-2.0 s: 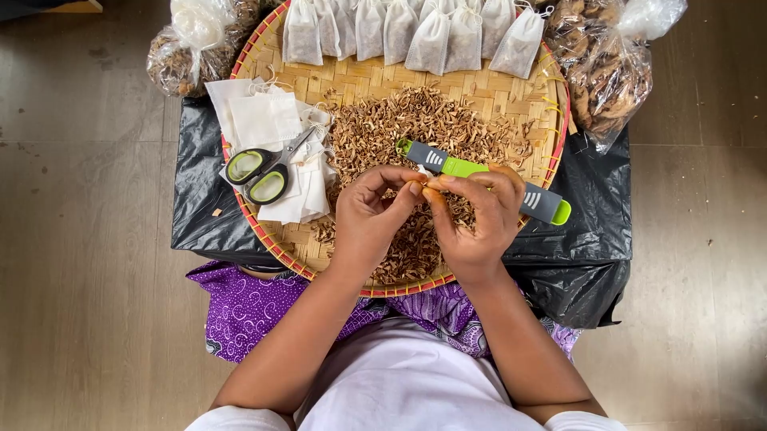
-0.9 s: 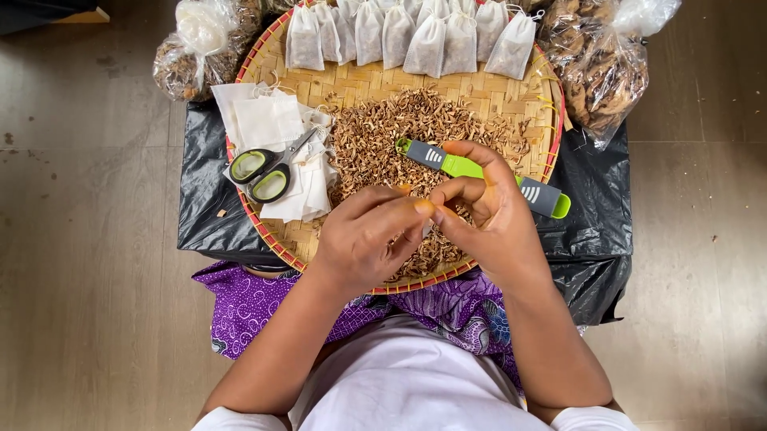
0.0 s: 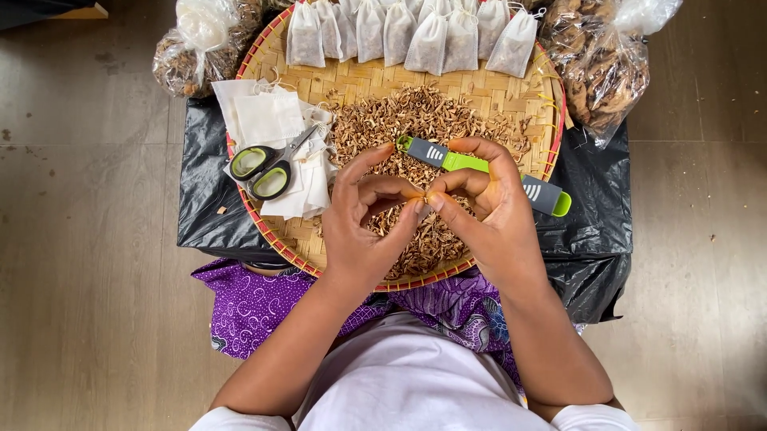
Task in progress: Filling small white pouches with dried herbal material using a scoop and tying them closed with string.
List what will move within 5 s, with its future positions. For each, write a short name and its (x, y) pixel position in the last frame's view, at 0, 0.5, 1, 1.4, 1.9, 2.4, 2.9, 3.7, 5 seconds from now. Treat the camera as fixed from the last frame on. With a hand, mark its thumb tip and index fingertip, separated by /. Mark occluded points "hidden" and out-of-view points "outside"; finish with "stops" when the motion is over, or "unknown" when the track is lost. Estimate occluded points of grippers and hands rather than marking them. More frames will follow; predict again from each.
small white drawstring pouch: (423, 213) (409, 219) (429, 218) (430, 221) (419, 239) (419, 236) (417, 209) (416, 167) (418, 165)
left hand: (415, 205)/(386, 148) (414, 208)/(423, 180) (420, 204)/(393, 157) (414, 203)/(388, 178) (411, 205)/(369, 177) (406, 201)/(366, 168) (393, 192)/(366, 183) (417, 181)/(408, 158) (405, 171)/(402, 163)
right hand: (433, 203)/(455, 145) (436, 205)/(464, 141) (439, 203)/(472, 151) (448, 204)/(456, 156) (438, 212)/(433, 198) (445, 211)/(442, 208) (448, 205)/(442, 202) (420, 161)/(426, 149) (430, 173)/(428, 174)

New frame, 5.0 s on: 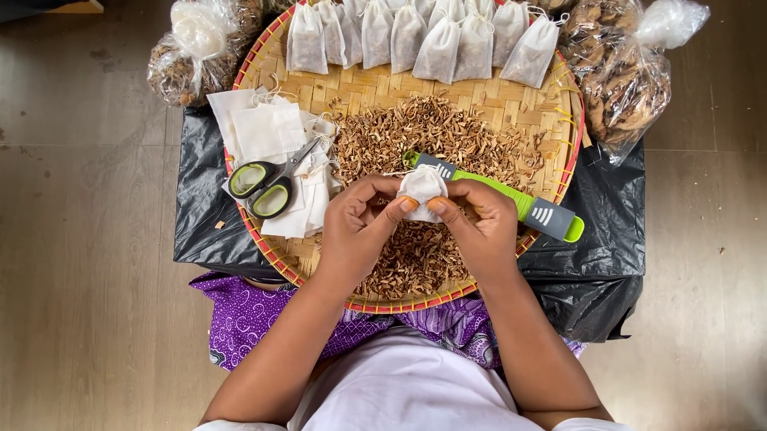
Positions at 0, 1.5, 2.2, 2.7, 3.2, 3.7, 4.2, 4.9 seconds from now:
small white drawstring pouch: (422, 194) (410, 207) (416, 200) (428, 190) (429, 191) (403, 202) stops
left hand: (409, 202)/(407, 192) (398, 197)/(399, 200) (411, 200)/(409, 193) (412, 208)/(405, 207) (412, 213)/(407, 214) (398, 194)/(398, 192) stops
right hand: (434, 202)/(432, 202) (431, 197)/(429, 212) (438, 194)/(433, 208) (450, 186)/(442, 202) (450, 184)/(442, 200) (418, 202)/(424, 207) stops

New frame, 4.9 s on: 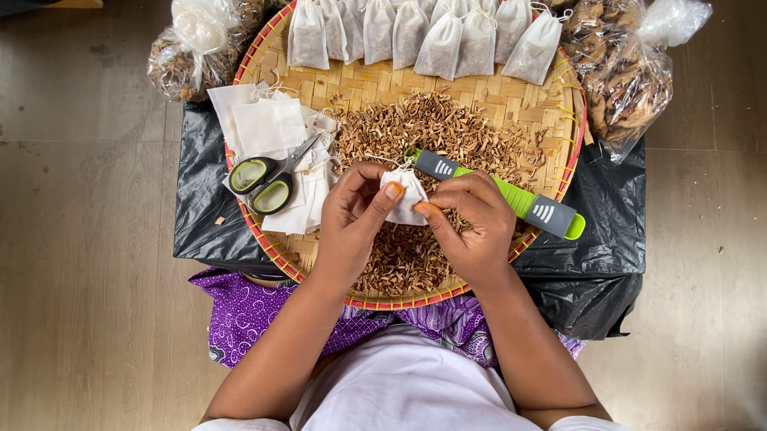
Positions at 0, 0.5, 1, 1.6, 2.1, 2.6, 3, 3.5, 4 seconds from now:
left hand: (400, 188)/(399, 186) (392, 185)/(398, 183) (390, 184)/(396, 182) (390, 187)/(395, 187) (388, 186)/(393, 186) (388, 184)/(394, 184) (391, 184)/(398, 177) (426, 207)/(418, 184) (421, 207)/(420, 191)
right hand: (420, 200)/(426, 207) (421, 196)/(424, 201) (422, 197)/(427, 204) (421, 198)/(427, 205) (422, 198)/(426, 207) (422, 197)/(426, 207) (424, 196)/(428, 205) (439, 190)/(440, 202) (439, 191)/(441, 203)

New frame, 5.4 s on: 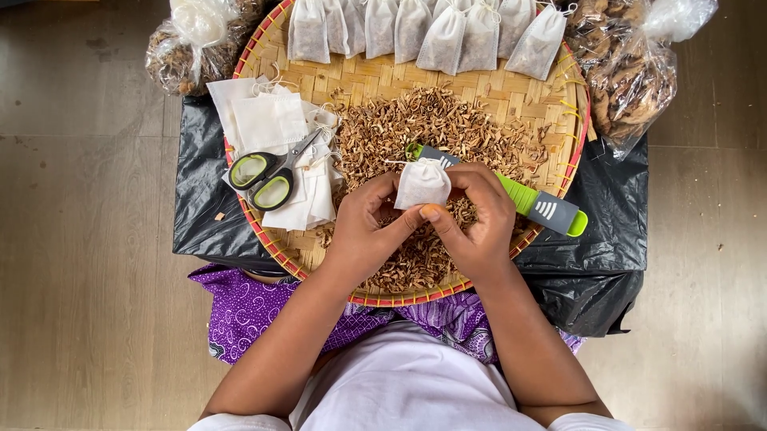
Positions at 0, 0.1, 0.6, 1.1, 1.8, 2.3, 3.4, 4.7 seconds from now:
small white drawstring pouch: (423, 184) (426, 188) (423, 192) (423, 200) (530, 94) (507, 55) stops
left hand: (430, 210)/(416, 197) (428, 210)/(417, 199) (415, 196)/(410, 178) (416, 197)/(412, 197) (419, 200)/(422, 196) (423, 211)/(426, 206) (446, 224)/(449, 221) (278, 131)/(271, 93)
right hand: (436, 193)/(440, 190) (431, 196)/(438, 191) (424, 199)/(433, 200) (432, 196)/(433, 198) (552, 91)/(557, 84) (527, 54)/(533, 49) (535, 102)/(502, 87) (330, 212)/(311, 179)

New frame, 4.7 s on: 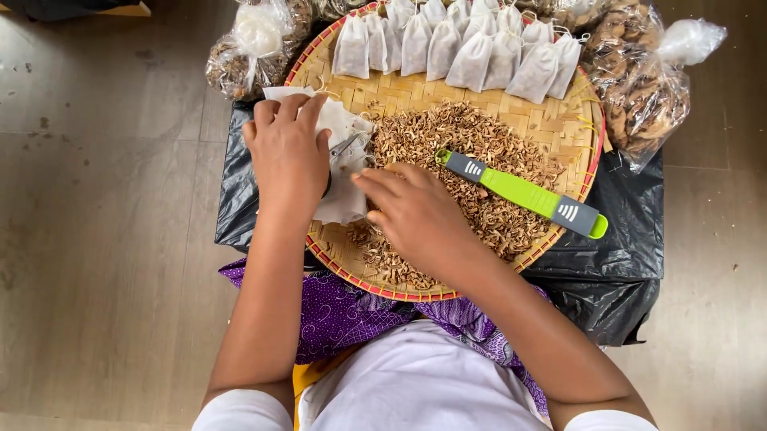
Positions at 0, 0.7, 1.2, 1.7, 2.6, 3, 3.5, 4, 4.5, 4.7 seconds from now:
small white drawstring pouch: hidden (324, 122) (458, 185) (466, 191) stops
left hand: (324, 134)/(322, 100) (346, 120)/(337, 113) (442, 170)/(438, 167) (454, 196)/(444, 194) (445, 198)/(443, 195) (451, 186)/(454, 177) (455, 185)/(457, 183) (455, 202)/(467, 162) (464, 210)/(474, 149) (459, 211)/(479, 158)
right hand: (371, 209)/(354, 179) (358, 225)/(351, 193) (479, 190)/(491, 169) (466, 201)/(472, 197) (470, 203)/(474, 199) (472, 202)/(476, 205) (480, 197)/(477, 205) (472, 203)/(478, 200) (474, 201)/(473, 201) (470, 200)/(471, 200)

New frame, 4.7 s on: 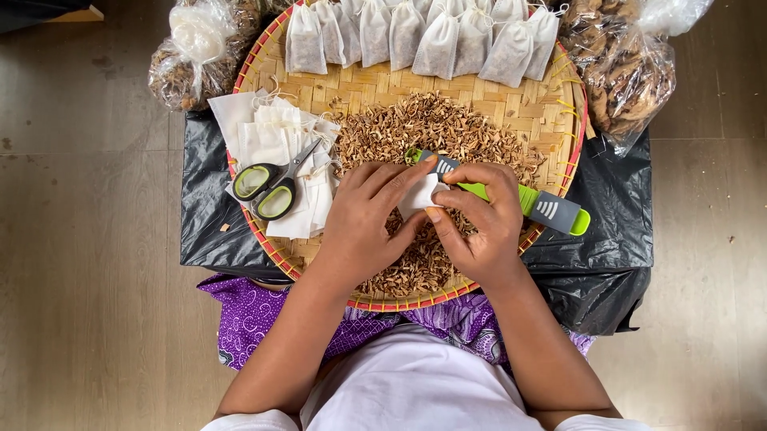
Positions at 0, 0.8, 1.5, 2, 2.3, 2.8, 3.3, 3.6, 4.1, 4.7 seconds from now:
small white drawstring pouch: (421, 195) (392, 175) (390, 179) (393, 178) (396, 180) (400, 181) (407, 185) stops
green and gray measuring scoop: (499, 190) (501, 190) (484, 183) (524, 200) (603, 184) (530, 193) (557, 195) (561, 193) (573, 191) (578, 191)
left hand: (425, 214)/(436, 158) (399, 182)/(386, 139) (396, 193)/(384, 149) (397, 192)/(386, 149) (398, 195)/(393, 152) (401, 196)/(398, 152) (407, 202)/(407, 157) (406, 203)/(408, 156) (407, 203)/(403, 151) (407, 202)/(402, 157)
right hand: (432, 203)/(435, 203) (480, 200)/(480, 170) (466, 197)/(456, 167) (506, 211)/(495, 179) (576, 190)/(560, 157) (514, 208)/(496, 177) (539, 217)/(526, 178) (534, 205)/(520, 178) (534, 182)/(515, 179) (537, 177)/(523, 181)

